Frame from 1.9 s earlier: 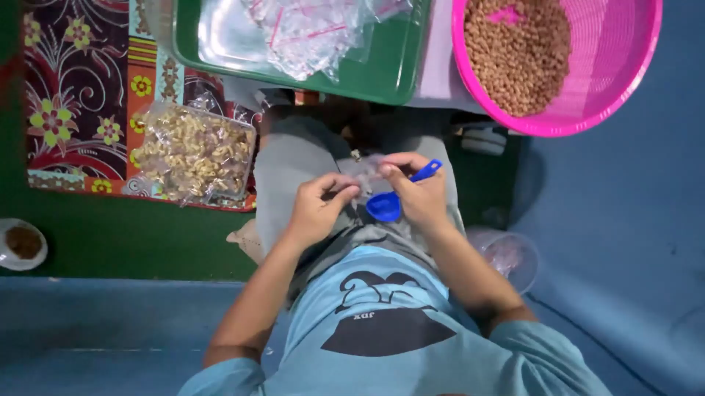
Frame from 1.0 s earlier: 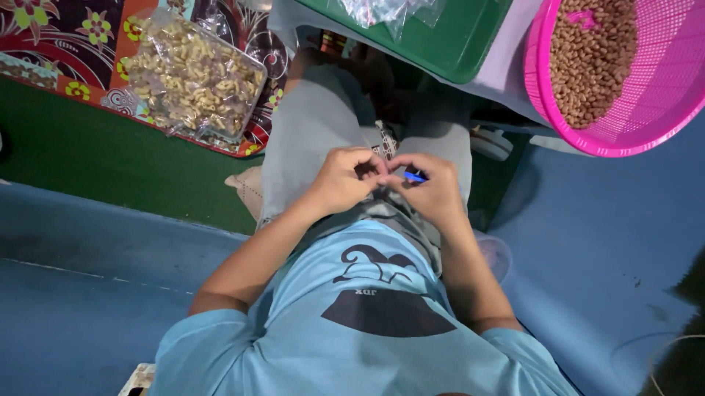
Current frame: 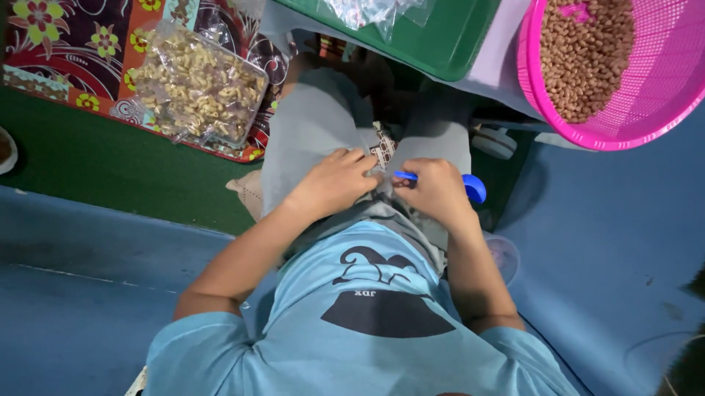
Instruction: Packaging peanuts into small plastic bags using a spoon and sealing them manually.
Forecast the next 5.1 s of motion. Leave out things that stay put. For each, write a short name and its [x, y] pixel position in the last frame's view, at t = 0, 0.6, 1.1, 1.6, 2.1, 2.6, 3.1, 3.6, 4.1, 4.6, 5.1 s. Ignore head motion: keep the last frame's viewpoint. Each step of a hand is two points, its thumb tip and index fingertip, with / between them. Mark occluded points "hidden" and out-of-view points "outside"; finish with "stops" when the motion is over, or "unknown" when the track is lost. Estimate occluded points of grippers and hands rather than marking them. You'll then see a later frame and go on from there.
blue plastic spoon: [443, 183] [546, 163] [641, 96] [598, 86] [614, 84] [622, 87] [620, 83] [592, 84] [456, 62] [535, 172] [450, 176]
small clear zip bag: [382, 179] [368, 144] [379, 144] [385, 140] [386, 140] [384, 139] [383, 137] [424, 31] [413, 1] [409, 137] [403, 172]
left hand: [372, 185]/[371, 180] [354, 153]/[355, 147] [355, 156]/[368, 148] [360, 153]/[371, 143] [361, 151]/[370, 146] [360, 152]/[367, 146] [358, 152]/[367, 144] [399, 54]/[390, 18] [401, 16]/outside [427, 136]/[413, 128] [405, 173]/[414, 155]
right hand: [396, 186]/[413, 184] [668, 194]/[588, 164] [654, 145]/[663, 121] [613, 109]/[612, 92] [630, 114]/[629, 94] [632, 113]/[635, 92] [632, 112]/[637, 91] [631, 136]/[625, 108] [448, 115]/[457, 94] [503, 141]/[511, 129] [411, 176]/[414, 169]

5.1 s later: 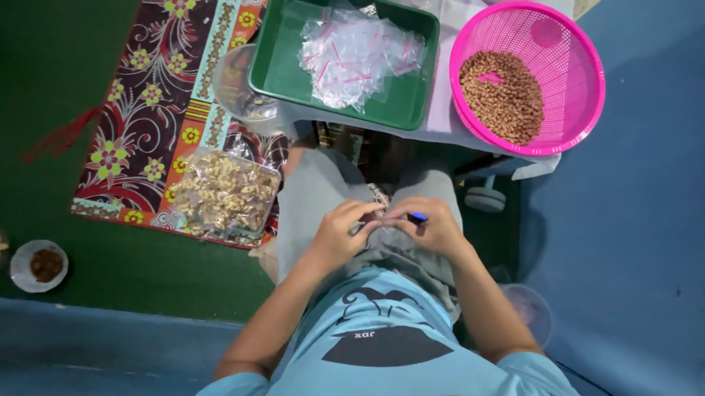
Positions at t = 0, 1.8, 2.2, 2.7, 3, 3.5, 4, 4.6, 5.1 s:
blue plastic spoon: [419, 218] [505, 88] hidden hidden hidden [580, 274] [452, 245] [460, 246] [437, 233]
left hand: [380, 221]/[383, 204] [369, 246]/[360, 235] [365, 245]/[361, 241] [355, 234]/[359, 225] [351, 233]/[349, 222] [345, 229]/[337, 223] [363, 207]/[357, 209] [315, 74]/[307, 68] [278, 130]/[278, 137]
right hand: [387, 223]/[388, 216] [468, 51]/[488, 50] unknown

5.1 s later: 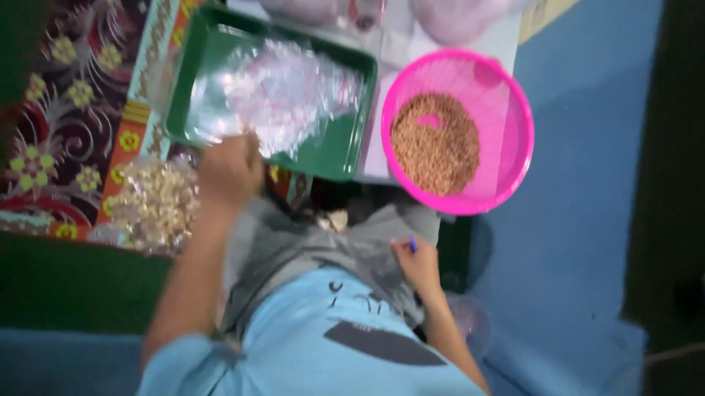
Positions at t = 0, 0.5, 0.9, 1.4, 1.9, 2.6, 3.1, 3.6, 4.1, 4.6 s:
blue plastic spoon: [414, 246] [380, 239] [388, 247] [382, 251] [401, 244] [492, 149] [493, 148] [452, 153] [375, 151] [434, 242]
small clear zip bag: [251, 126] [345, 232] [348, 237] [346, 229] [349, 239] [329, 205] [326, 195] [343, 128] [342, 126] [346, 223]
left hand: [256, 143]/[256, 150] [348, 248]/[346, 231] [340, 240]/[340, 239] [348, 243]/[345, 244] [331, 247]/[329, 252] [320, 217]/[323, 209] [315, 207]/[316, 197] [338, 136]/[341, 130] [342, 136]/[333, 125] [352, 222]/[337, 223]
right hand: [395, 247]/[400, 251] [353, 226]/[355, 223] [354, 236]/[365, 231] [353, 240]/[356, 234] [357, 245]/[367, 244] [499, 160]/[498, 150] [514, 165]/[509, 153] [484, 179]/[479, 163] [390, 196]/[392, 184] [425, 238]/[421, 217]

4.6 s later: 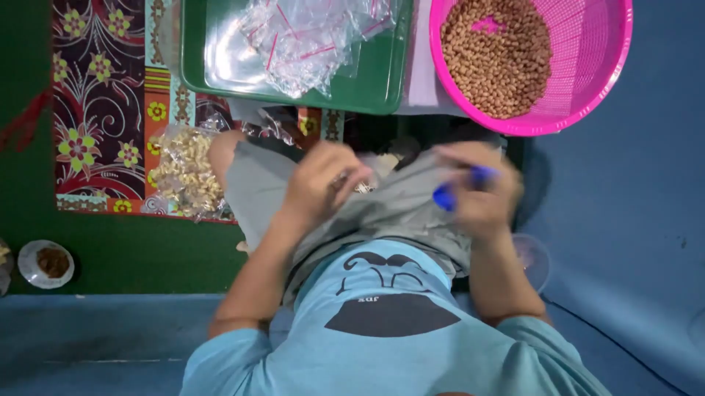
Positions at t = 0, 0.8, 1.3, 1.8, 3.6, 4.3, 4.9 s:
blue plastic spoon: [463, 187] [405, 188] [468, 179] hidden [476, 199] [463, 215] [399, 198]
small clear zip bag: [363, 173] [365, 192] hidden hidden hidden hidden hidden
small clear zip bag: hidden hidden hidden hidden hidden [254, 28] [364, 179]
left hand: [370, 172]/[354, 174] [363, 192]/[359, 189] [368, 192]/[364, 176] [378, 217]/[379, 205] [288, 14]/[280, 3] [242, 39]/[241, 32] [368, 200]/[361, 194]
right hand: [453, 183]/[447, 159] [370, 190]/[374, 186] [482, 142]/[482, 142] unknown

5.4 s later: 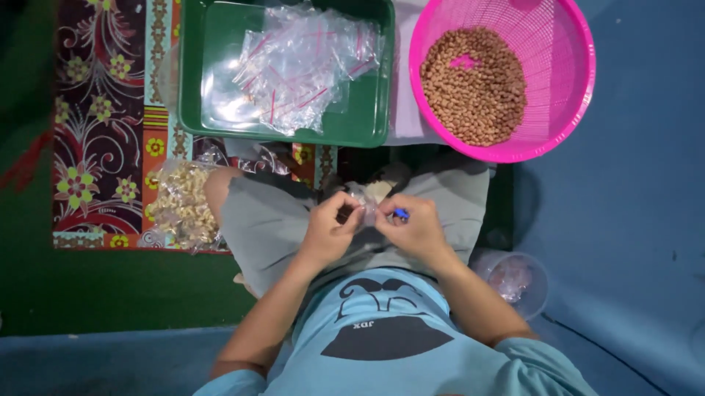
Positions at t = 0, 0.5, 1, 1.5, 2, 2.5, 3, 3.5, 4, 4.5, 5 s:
blue plastic spoon: [401, 215] [425, 216] [565, 119] [502, 102] [509, 96] [390, 112] [455, 173] [390, 213] [411, 218] [651, 110] [424, 200]
small clear zip bag: [365, 206] [368, 222] [341, 177] [339, 175] [325, 142] [337, 106] [334, 125] [355, 216] [362, 219] hidden hidden
left hand: [366, 213]/[362, 215] [354, 232]/[353, 228] [329, 196]/[331, 185] [327, 195]/[328, 181] [323, 157]/[319, 150] [338, 110]/[325, 98] [338, 140]/[330, 135] [351, 226]/[349, 217] [363, 221]/[360, 220] [348, 214]/[343, 203] [352, 212]/[345, 210]
right hand: [376, 216]/[383, 217] [385, 223]/[390, 219] [572, 123]/[559, 112] [515, 108]/[508, 96] [535, 116]/[525, 102] [413, 152]/[411, 133] [501, 229]/[474, 197] [362, 224]/[363, 217] [366, 220]/[371, 218] outside [365, 209]/[366, 194]

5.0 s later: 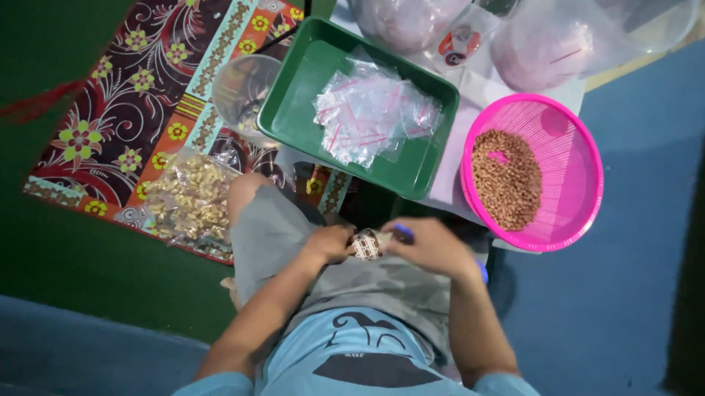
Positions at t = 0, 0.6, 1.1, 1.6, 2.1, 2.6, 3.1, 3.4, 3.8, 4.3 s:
blue plastic spoon: [441, 251] [467, 272] [463, 268] [420, 256] [421, 279] [423, 255] [423, 274] [406, 252] [423, 270] [435, 272]
small clear zip bag: hidden hidden [358, 147] [389, 242] [382, 257] [386, 242] [382, 237] [381, 247] [385, 244] [374, 243]
left hand: [357, 246]/[349, 242] [366, 158]/[364, 129] [351, 142]/[347, 140] [380, 223]/[381, 226] [381, 271]/[375, 259] [377, 243]/[378, 238] [385, 262]/[382, 257] [382, 250]/[379, 260] [378, 257]/[376, 260] [363, 246]/[366, 241]
right hand: [386, 244]/[388, 231] [430, 249]/[433, 245] [425, 248]/[428, 243] [390, 269]/[404, 226] [386, 269]/[387, 262] [392, 253]/[400, 246] [387, 255]/[391, 250] [382, 254]/[388, 254] [386, 258]/[394, 258] [457, 246]/[427, 244]

